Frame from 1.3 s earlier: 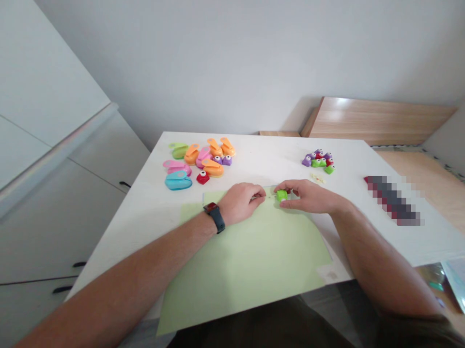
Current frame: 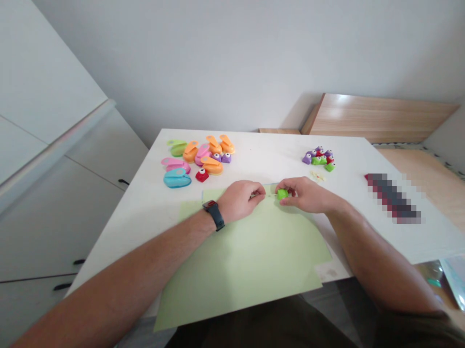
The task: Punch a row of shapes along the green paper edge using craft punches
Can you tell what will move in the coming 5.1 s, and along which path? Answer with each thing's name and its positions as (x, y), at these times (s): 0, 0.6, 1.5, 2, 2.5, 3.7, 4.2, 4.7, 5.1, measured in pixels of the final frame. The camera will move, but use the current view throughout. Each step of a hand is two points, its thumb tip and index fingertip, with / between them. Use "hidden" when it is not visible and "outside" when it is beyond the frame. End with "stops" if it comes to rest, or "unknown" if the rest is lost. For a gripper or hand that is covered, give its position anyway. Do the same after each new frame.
green craft punch: (282, 194) (282, 194) (281, 194) (282, 194) (282, 195) (285, 185) (289, 180) (298, 171) (306, 172)
left hand: (263, 196)/(265, 198) (263, 196)/(265, 198) (264, 197)/(265, 199) (281, 208)/(273, 188) (290, 207)/(282, 194) (271, 197)/(271, 193) stops
right hand: (282, 202)/(278, 195) (281, 202)/(277, 196) (281, 202)/(276, 196) (282, 202)/(276, 195) (286, 203)/(276, 196) (284, 191)/(279, 184) (291, 174)/(285, 181) (301, 162)/(297, 177) (306, 164)/(310, 179)

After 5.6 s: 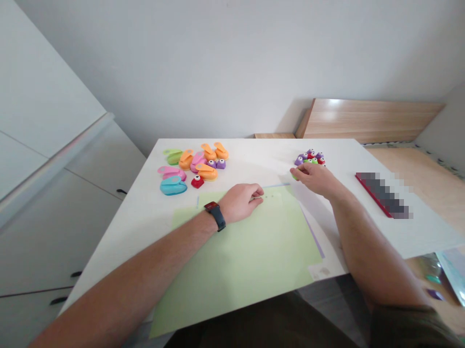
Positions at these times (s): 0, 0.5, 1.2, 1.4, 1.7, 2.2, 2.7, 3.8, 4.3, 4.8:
green craft punch: (296, 177) (296, 174) (299, 170) (295, 168) (283, 180) (278, 191) stops
right hand: (293, 170)/(298, 179) (294, 168)/(297, 177) (296, 164)/(299, 169) (290, 171)/(291, 169) (283, 185)/(280, 178) (279, 198)/(273, 189) (278, 200)/(271, 191) (278, 201)/(271, 193) stops

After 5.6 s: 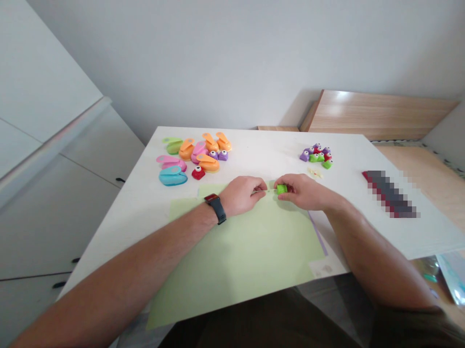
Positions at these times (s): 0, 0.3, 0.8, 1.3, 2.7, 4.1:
green craft punch: (281, 189) (281, 189) (280, 191) (280, 190) (287, 175) (307, 166)
left hand: (265, 193)/(267, 193) (266, 193)/(267, 193) (285, 205)/(276, 188) (284, 201)/(278, 191) (271, 192)/(272, 187) (271, 193)/(271, 189)
right hand: (280, 197)/(276, 192) (279, 197)/(276, 192) (281, 198)/(274, 192) (280, 198)/(276, 193) (285, 173)/(281, 177) (304, 159)/(304, 171)

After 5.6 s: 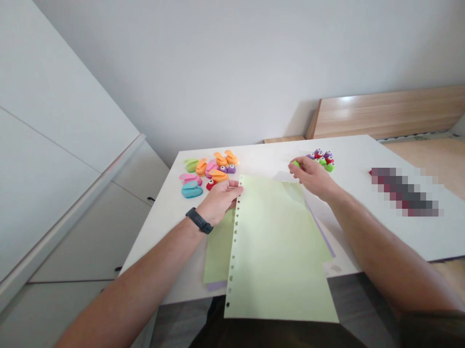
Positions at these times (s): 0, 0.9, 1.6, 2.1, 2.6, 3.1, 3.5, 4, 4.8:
green craft punch: (296, 164) hidden (329, 167) (323, 168) stops
green paper sheet with punched edge: (276, 242) (281, 252) (280, 253) (277, 255) (270, 255) (272, 254) (273, 253) (273, 255) (276, 256)
purple craft punch: (231, 169) (231, 169) (231, 169) (231, 169) (231, 171) (254, 174) (257, 176) (255, 183) (255, 186)
left hand: (247, 189)/(243, 187) (250, 198)/(250, 197) stops

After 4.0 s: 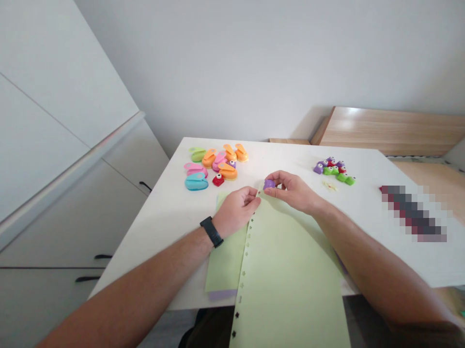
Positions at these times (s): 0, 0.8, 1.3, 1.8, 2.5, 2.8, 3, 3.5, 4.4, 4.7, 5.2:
purple craft punch: (270, 185) (269, 187) (269, 187) (269, 189) (268, 188) (271, 185) (275, 181) (276, 181) (310, 174) (311, 173) (304, 179)
right hand: (266, 191)/(267, 184) (268, 194)/(264, 187) (267, 194)/(264, 188) (267, 195)/(264, 189) (266, 196)/(263, 190) (270, 191)/(265, 185) (275, 185)/(269, 182) (276, 185)/(271, 182) (310, 165)/(307, 179) (314, 164)/(309, 179) (303, 182)/(301, 173)

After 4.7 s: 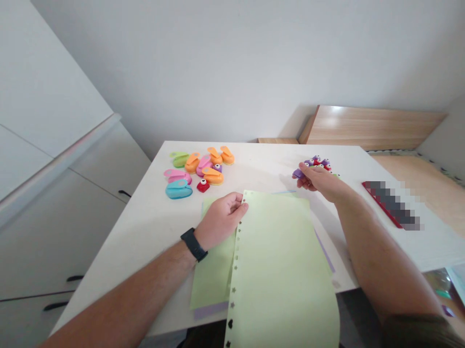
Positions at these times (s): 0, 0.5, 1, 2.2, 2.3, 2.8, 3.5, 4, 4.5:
green paper sheet with punched edge: (280, 266) (281, 265) (281, 266) (281, 266) (284, 269) (299, 292) (303, 296) (303, 294) (301, 291)
left hand: (250, 206)/(250, 207) (250, 206)/(250, 207) (251, 206)/(251, 206) (251, 206)/(250, 209) (254, 213)/(253, 216) (262, 235)/(267, 239) (264, 241)/(262, 247) (263, 239)/(261, 244) (262, 234)/(258, 237)
right hand: (300, 165)/(296, 180) (290, 182)/(288, 174) (296, 175)/(293, 168) (302, 169)/(293, 174) (301, 169)/(292, 174) (292, 175)/(294, 174) (298, 171)/(301, 166) (297, 172)/(298, 170) (293, 175)/(294, 172)

